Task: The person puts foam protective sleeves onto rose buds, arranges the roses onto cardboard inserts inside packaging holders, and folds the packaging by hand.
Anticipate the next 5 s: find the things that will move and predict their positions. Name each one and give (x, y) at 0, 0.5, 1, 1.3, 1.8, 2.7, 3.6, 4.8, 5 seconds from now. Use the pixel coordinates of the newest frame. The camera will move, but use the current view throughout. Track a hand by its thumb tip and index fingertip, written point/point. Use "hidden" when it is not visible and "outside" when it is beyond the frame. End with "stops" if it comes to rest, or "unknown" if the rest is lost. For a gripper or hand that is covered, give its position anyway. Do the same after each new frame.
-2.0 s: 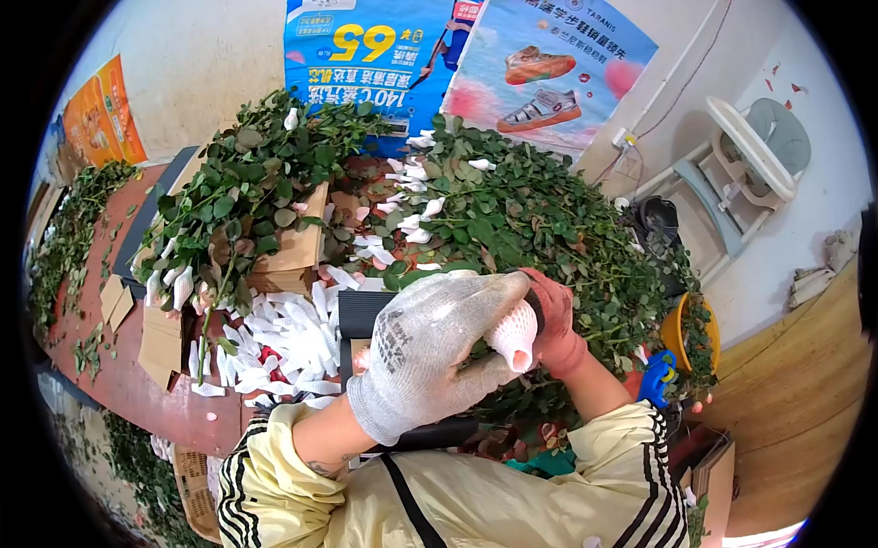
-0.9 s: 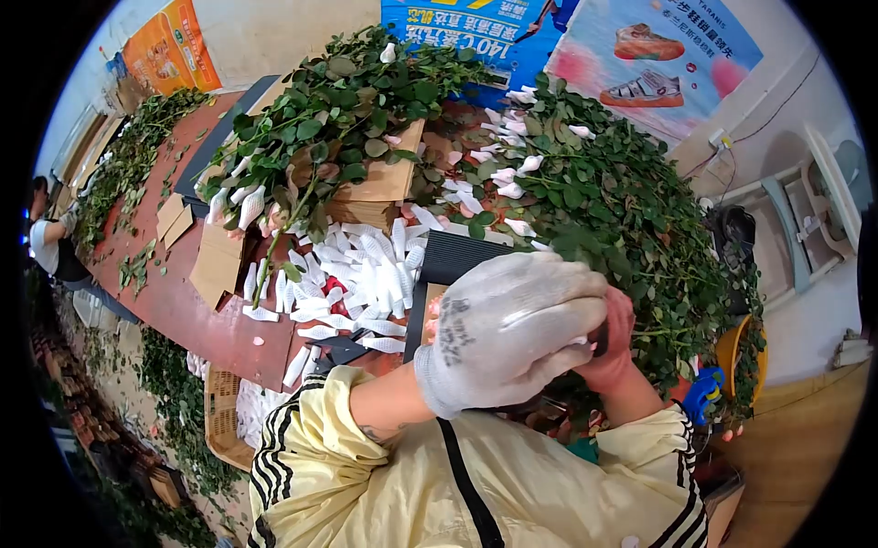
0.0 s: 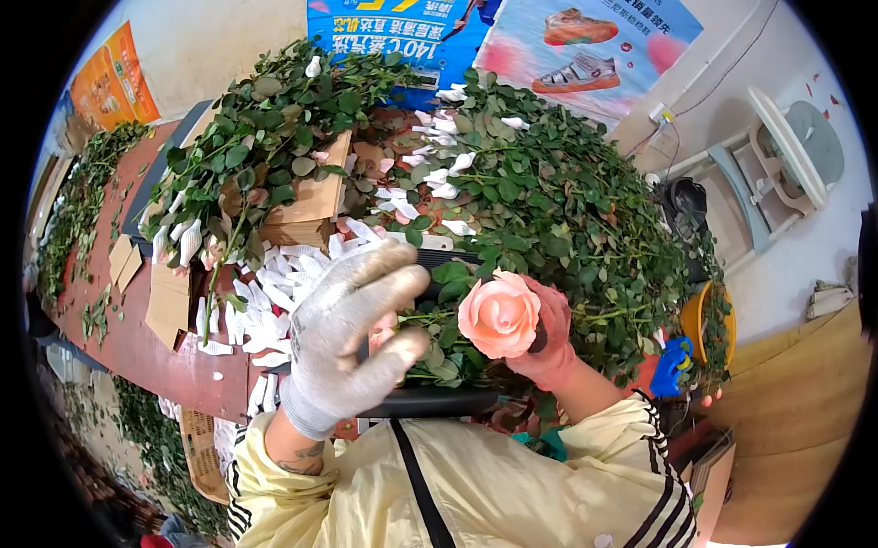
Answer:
open pink rose with leafy stem: (498, 316) (485, 315) (458, 299) (466, 305) (491, 327) (662, 101) (386, 298) (393, 311) (399, 307)
left hand: (414, 338)/(411, 278) (429, 351)/(427, 337) (466, 364)/(493, 311) (402, 364)/(419, 344) (483, 355)/(495, 264) (369, 338)/(379, 316) (412, 373)/(397, 333) (364, 353)/(366, 331) (348, 347)/(352, 342)
right hand: (480, 326)/(500, 286) (472, 324)/(494, 288) (481, 323)/(480, 288) (488, 321)/(490, 282) (477, 330)/(494, 295) (673, 132)/(684, 90) (444, 306)/(432, 291) (436, 325)/(420, 309) (430, 318)/(418, 300)

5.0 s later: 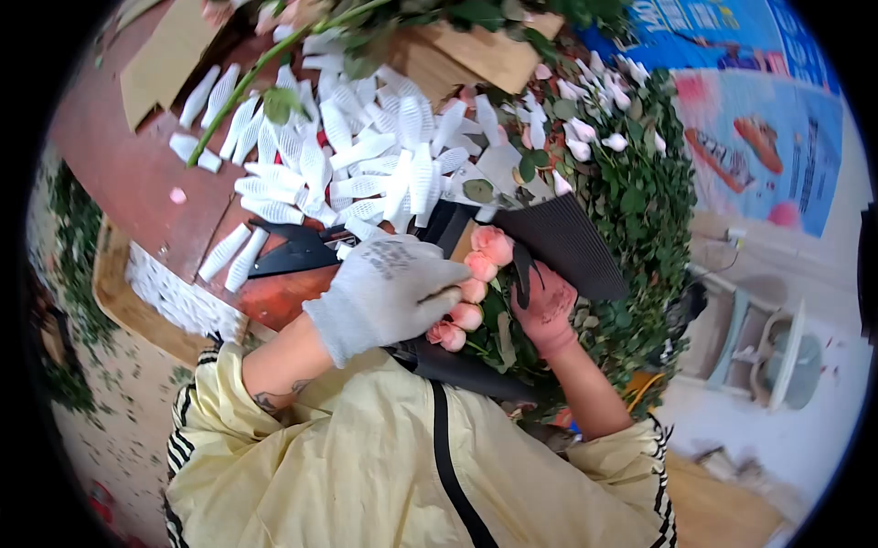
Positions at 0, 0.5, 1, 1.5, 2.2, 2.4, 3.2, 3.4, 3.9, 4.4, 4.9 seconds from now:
open pink rose with leafy stem: (491, 245) (508, 251) (492, 244) (728, 299) outside outside hidden hidden hidden hidden hidden
rose with white-sleeved bud: hidden hidden hidden hidden hidden hidden (570, 192) (570, 192) (570, 192) (651, 222) (613, 140)
black corrugated wrapping sheet: (565, 242) (565, 242) (565, 242) (565, 242) (565, 242) (565, 242) (565, 242) (572, 249) (581, 259) stops
left hand: (452, 293)/(453, 284) (464, 308)/(480, 301) (473, 287)/(483, 268) (489, 300)/(485, 274) (471, 330)/(519, 293) (463, 323)/(503, 296) (464, 342)/(488, 314) (467, 347)/(486, 314) (481, 350)/(500, 319) (464, 349)/(491, 317) (478, 353)/(493, 319)
right hand: (517, 283)/(523, 258) (516, 284)/(526, 259) (518, 287)/(531, 262) (707, 355)/(740, 342) outside outside (481, 431)/(490, 415) (476, 403)/(482, 391) (596, 244)/(597, 239) (649, 258)/(653, 249) (616, 179)/(616, 171)

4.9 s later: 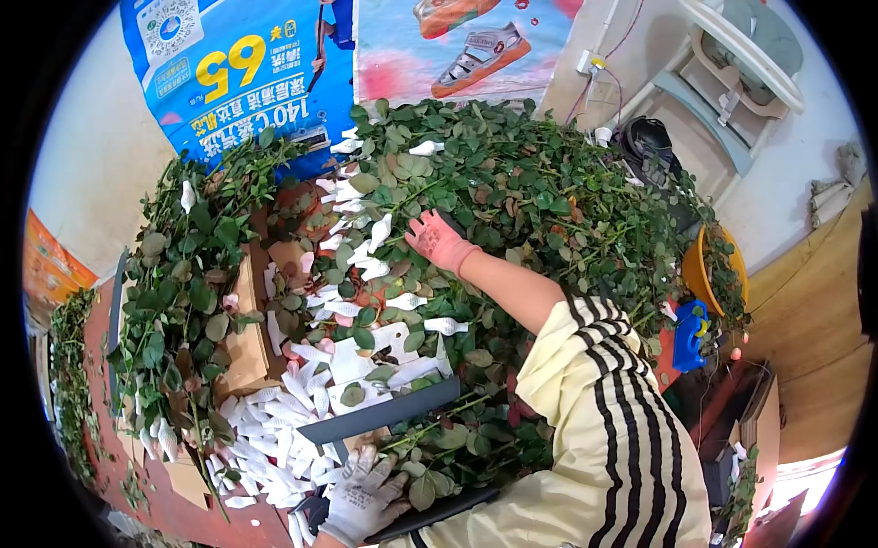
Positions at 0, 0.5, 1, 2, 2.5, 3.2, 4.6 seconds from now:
pink rose with leafy stem: hidden (398, 64) (430, 125) (417, 137) (432, 166) hidden (558, 463)
white foam net sleeve: hidden (396, 62) (426, 123) (414, 137) (429, 166) hidden outside
pink rosebud with leafy stem: hidden (371, 85) (388, 161) (433, 282) (418, 260) (308, 292) hidden
white foam net sleeve: hidden (368, 84) (384, 160) (430, 285) (416, 260) hidden hidden
left hand: (407, 507)/(403, 479) (405, 506)/(402, 479) (406, 507)/(402, 478) (411, 520)/(399, 476) (444, 291)/(407, 242) (308, 303)/(294, 303) outside/(572, 535)
right hand: (421, 243)/(415, 236) (444, 104)/(447, 86) (466, 163)/(472, 130) (480, 154)/(481, 112) (490, 194)/(492, 143) (808, 130)/(811, 125) (477, 363)/(496, 307)

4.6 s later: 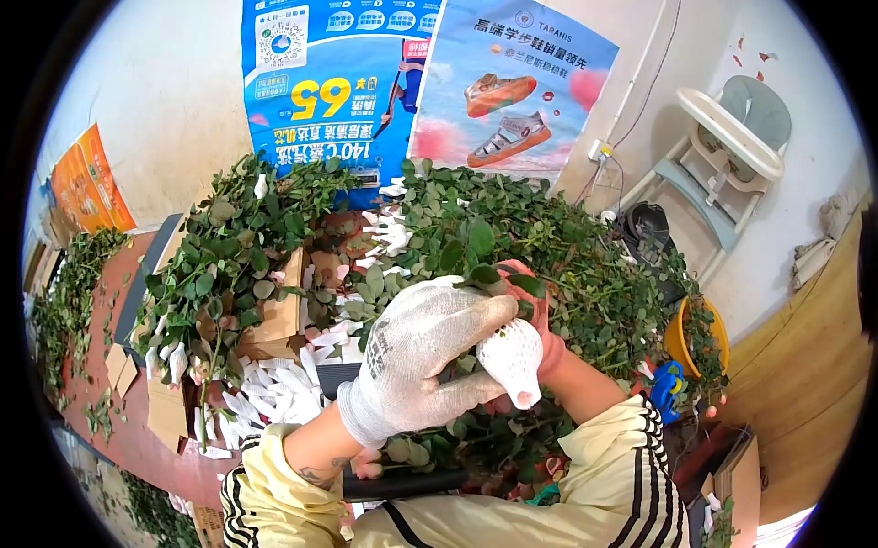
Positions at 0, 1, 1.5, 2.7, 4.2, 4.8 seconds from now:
pink rose with leafy stem: (512, 356) (492, 283) (484, 256) (804, 441) hidden hidden
left hand: (509, 390)/(505, 308) (450, 450)/(453, 425) (177, 530)/(172, 518) (429, 494)/(420, 444) (406, 485)/(401, 451) (406, 480)/(396, 448)
right hand: (469, 317)/(486, 275) (451, 338)/(456, 286) (479, 303)/(487, 260) (690, 379)/(706, 337) (414, 324)/(402, 313) (370, 289)/(375, 291)

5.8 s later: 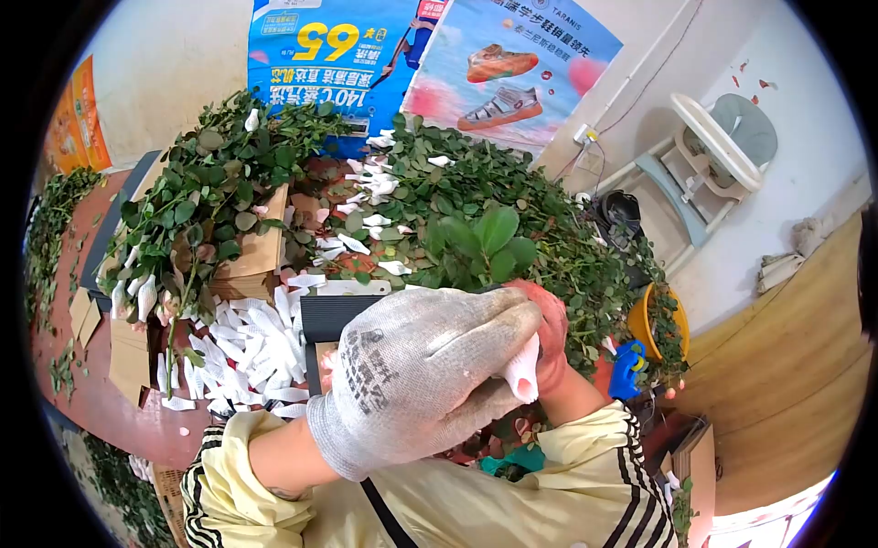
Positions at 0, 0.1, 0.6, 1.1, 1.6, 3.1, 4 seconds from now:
pink rosebud with leafy stem: (520, 367) (522, 364) (720, 145) (334, 346) stops
white foam net sleeve: (521, 370) (523, 366) (376, 353) (330, 346) (334, 347) (272, 340) hidden
left hand: (520, 399)/(528, 315) (523, 393)/(527, 316) (344, 386)/(336, 343) (366, 411)/(348, 374) (363, 412)/(348, 374) (260, 348)/(257, 354) (317, 357)/(328, 346)
right hand: (472, 341)/(494, 299) (474, 342)/(491, 299) (741, 146)/(749, 130) (387, 360)/(363, 347) (376, 363)/(364, 344) (373, 354)/(371, 343) (361, 374)/(360, 361)

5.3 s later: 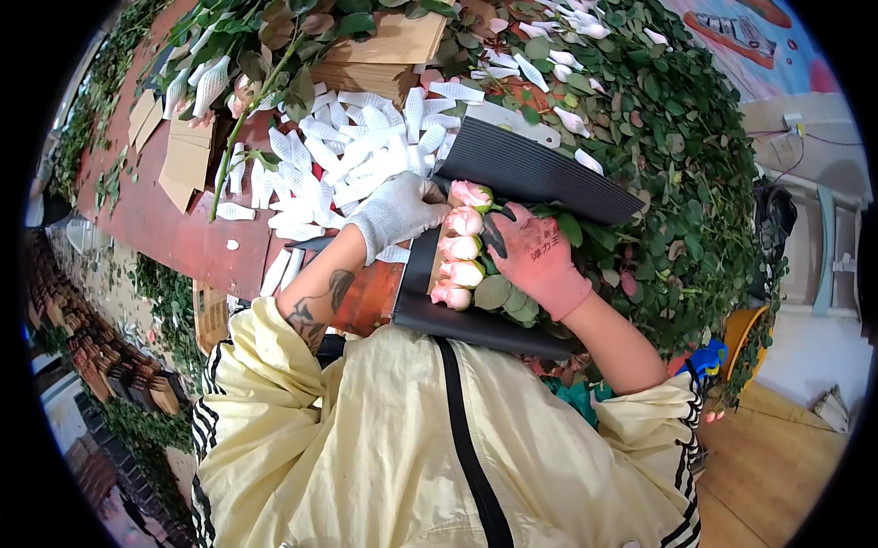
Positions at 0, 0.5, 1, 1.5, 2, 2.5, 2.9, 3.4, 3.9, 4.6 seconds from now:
left hand: (445, 214)/(437, 217) (434, 207)/(434, 206) (455, 233)/(484, 211) (453, 258)/(481, 242) (442, 225)/(471, 225) (461, 243)/(478, 233) (463, 246)/(478, 234) (463, 267)/(480, 239) (460, 267)/(481, 238) (414, 342)/(408, 283)
right hand: (491, 250)/(496, 217) (492, 249)/(497, 216) (491, 246)/(494, 222) (509, 230)/(510, 209) (496, 275)/(506, 253) (483, 266)/(490, 243) (489, 298)/(495, 269) (479, 292)/(489, 272) (468, 311)/(472, 289) (522, 352)/(509, 299)

